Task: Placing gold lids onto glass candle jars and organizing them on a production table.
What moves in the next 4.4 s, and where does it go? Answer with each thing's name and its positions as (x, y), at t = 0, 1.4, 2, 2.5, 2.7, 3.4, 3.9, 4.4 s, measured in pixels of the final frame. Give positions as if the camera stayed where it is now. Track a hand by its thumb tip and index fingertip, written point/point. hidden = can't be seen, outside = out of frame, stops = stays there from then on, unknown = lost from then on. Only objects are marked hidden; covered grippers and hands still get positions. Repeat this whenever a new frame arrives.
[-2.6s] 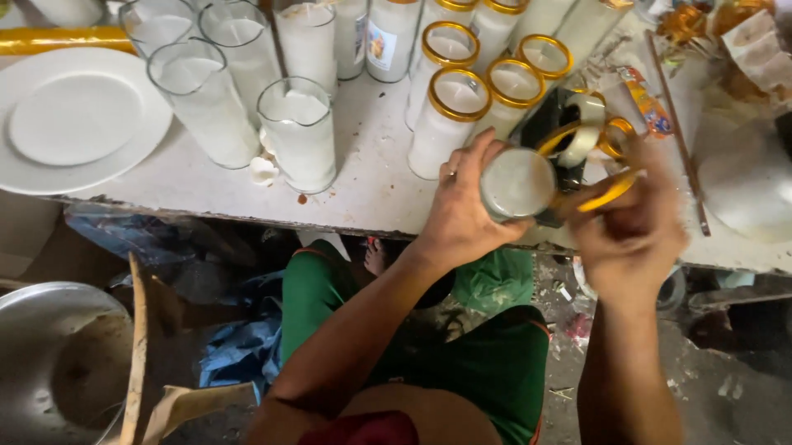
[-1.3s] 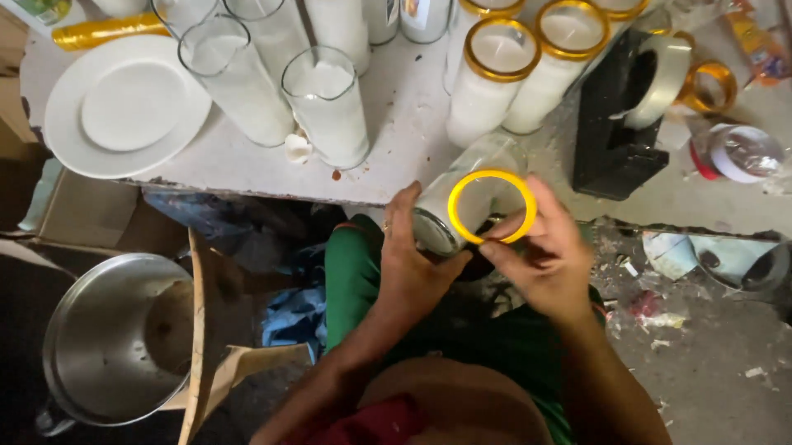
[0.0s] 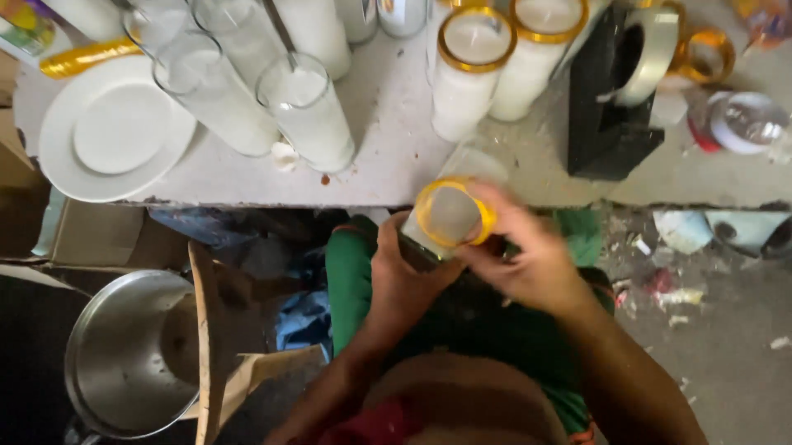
glass jar with white candle: (455, 198) (455, 208) (464, 226) (458, 212) (460, 213) (464, 229) (448, 209) (458, 210)
gold ring lid: (454, 213) (523, 138) (489, 182) (558, 152) (508, 167) (560, 128) (502, 193) (584, 147)
left hand: (465, 267)/(408, 219) (425, 241)/(437, 235) (431, 254)/(448, 222) (421, 237)/(470, 231) (418, 228)/(454, 235) (430, 233)/(453, 228) (411, 230)/(439, 222) (464, 259)/(459, 199)
right hand: (484, 236)/(531, 172) (520, 173)/(558, 138) (515, 200)/(532, 141) (539, 190)/(579, 152) (525, 192)/(559, 158) (535, 170)/(587, 114) (523, 222)/(578, 157) (609, 161)/(626, 121)

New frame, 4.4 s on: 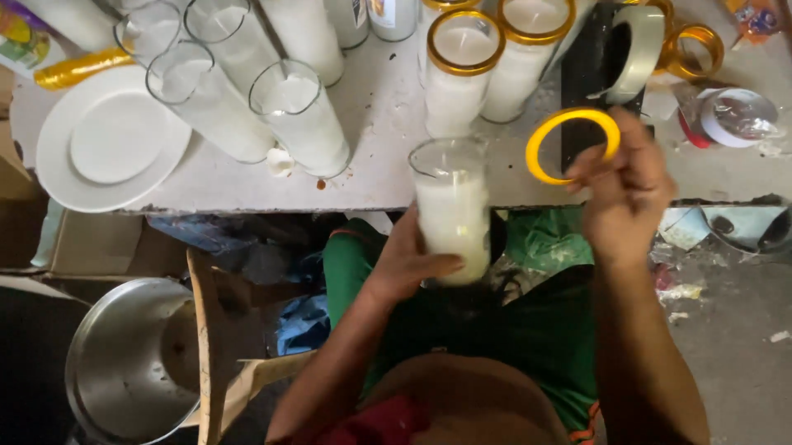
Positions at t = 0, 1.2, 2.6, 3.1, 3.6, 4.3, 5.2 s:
glass jar with white candle: (452, 210) (492, 157) (514, 169) (524, 155) (523, 149) stops
gold ring lid: (573, 146) (514, 136) (527, 147) (530, 129) (530, 127) (531, 118) (530, 119)
left hand: (458, 259)/(453, 199) (520, 194)/(484, 96) (529, 210)/(491, 101) (543, 187)/(512, 81) (544, 187)/(508, 88) (552, 174)/(500, 82) (626, 247)/(624, 229)
right hand: (598, 159)/(613, 120) (524, 105)/(523, 87) (595, 113)/(574, 90) (546, 167)/(578, 112) (544, 158)/(569, 104) (547, 149)/(565, 93) (634, 112)/(655, 94)

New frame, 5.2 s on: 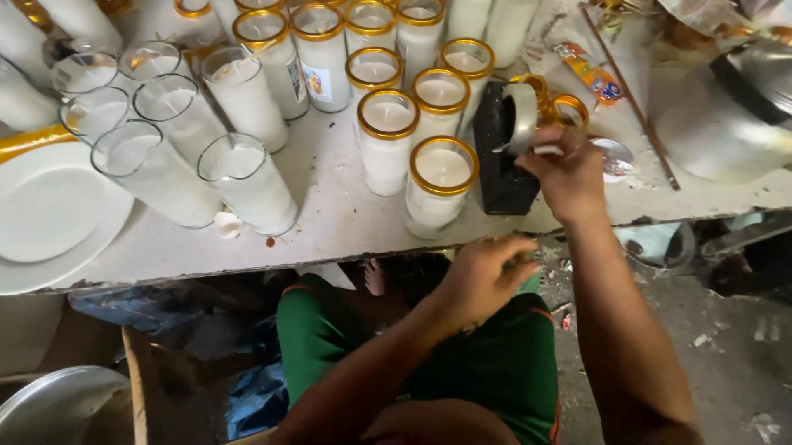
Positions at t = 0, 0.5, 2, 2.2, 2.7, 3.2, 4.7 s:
glass jar with white candle: (438, 192) (438, 192) (438, 192) (448, 178) (446, 204) (431, 197) (437, 191)
gold ring lid: (443, 164) (443, 164) (443, 164) (453, 162) (449, 183) (434, 181) (443, 170)
left hand: (534, 260)/(532, 246) (521, 180)/(540, 195) (464, 206)/(405, 146) (480, 188)/(421, 140) (465, 233)/(443, 145) (445, 226)/(420, 144) (453, 212)/(422, 138)
right hand: (526, 154)/(538, 139) (557, 357)/(587, 348) (511, 283)/(523, 261) (521, 278)/(533, 279) (482, 173)/(479, 155) (474, 227)/(475, 217) (476, 168)/(475, 146)

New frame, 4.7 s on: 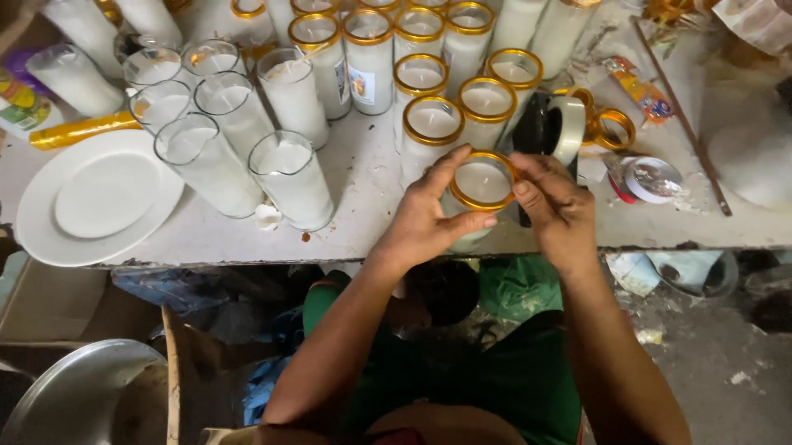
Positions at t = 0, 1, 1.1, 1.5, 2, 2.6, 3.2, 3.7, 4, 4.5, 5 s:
glass jar with white candle: (476, 201) (478, 201) (478, 201) (478, 201) (478, 201) (478, 201) (476, 217) (460, 210) (459, 208) (443, 220) (429, 192)
gold ring lid: (483, 180) (485, 179) (485, 179) (485, 179) (485, 179) (485, 179) (483, 198) (465, 193) (463, 191) (448, 196) (436, 168)
left hand: (493, 223)/(467, 148) (556, 198)/(585, 218) (563, 201)/(585, 217) (568, 216)/(579, 221) (435, 211)/(431, 206) (483, 227)/(438, 164) (493, 246)/(469, 162) (485, 234)/(437, 158) (482, 235)/(438, 159) (442, 249)/(416, 159) (433, 238)/(390, 184)
right hand: (519, 181)/(519, 159) (621, 355)/(649, 355) (600, 373)/(632, 373) (587, 355)/(604, 338) (571, 276)/(583, 258) (546, 300)/(556, 279) (523, 205)/(520, 182) (505, 243)/(511, 226) (512, 211)/(526, 198) (483, 202)/(485, 169) (443, 212)/(438, 182)

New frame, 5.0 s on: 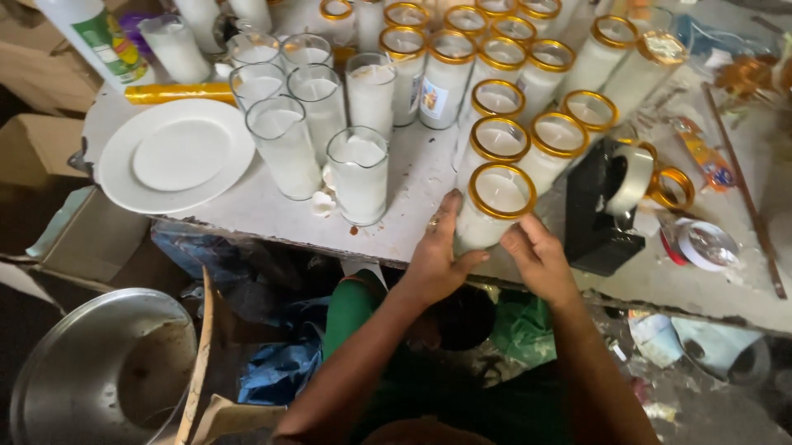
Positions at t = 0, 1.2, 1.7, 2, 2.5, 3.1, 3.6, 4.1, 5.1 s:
glass jar with white candle: (491, 210) (474, 177) stops
gold ring lid: (501, 189) (487, 148) stops
glass jar with white candle: (372, 95) (372, 95) (372, 95) (372, 95) (372, 95) (368, 99) (431, 162) (520, 251) (523, 240)
thin wooden wick stick: (371, 68) hidden hidden hidden hidden hidden hidden (540, 229) hidden
right hand: (501, 232)/(501, 203) (502, 213)/(503, 206) (507, 210)/(504, 223) unknown

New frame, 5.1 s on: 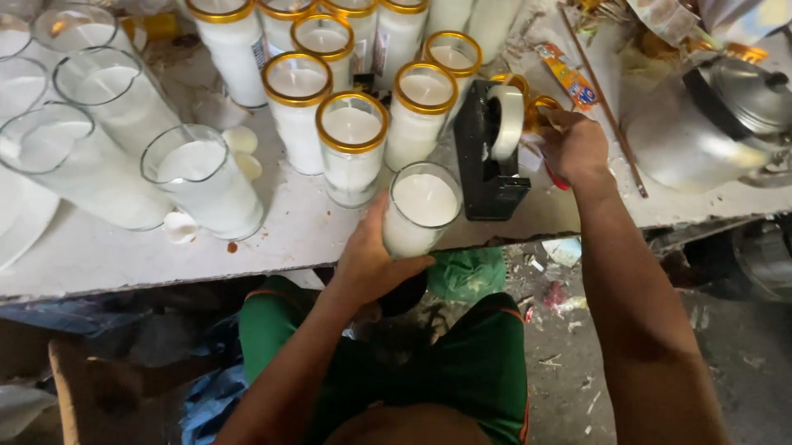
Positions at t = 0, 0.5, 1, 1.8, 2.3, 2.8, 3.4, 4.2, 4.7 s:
glass jar with white candle: (420, 210) (421, 210) (410, 245) (392, 278) (381, 280) (374, 269) (378, 258) (392, 282) (436, 202)
gold ring lid: (547, 115) (571, 111) (590, 147) (448, 191) (407, 265) (441, 201) (438, 190) (471, 189) (496, 159)
left hand: (433, 260)/(387, 185) (432, 256)/(390, 182) (428, 290)/(402, 233) (377, 281)/(362, 271) (352, 267)/(393, 269) (359, 276)/(398, 271) (345, 258)/(382, 263) (386, 308)/(390, 261) (449, 259)/(408, 186)
right hand: (545, 129)/(549, 120) (548, 138)/(553, 129) (563, 180)/(564, 174) (426, 274)/(444, 275) (428, 295)/(417, 279) (458, 248)/(427, 235) (403, 332)/(381, 325) (470, 223)/(456, 205) (512, 197)/(506, 187)

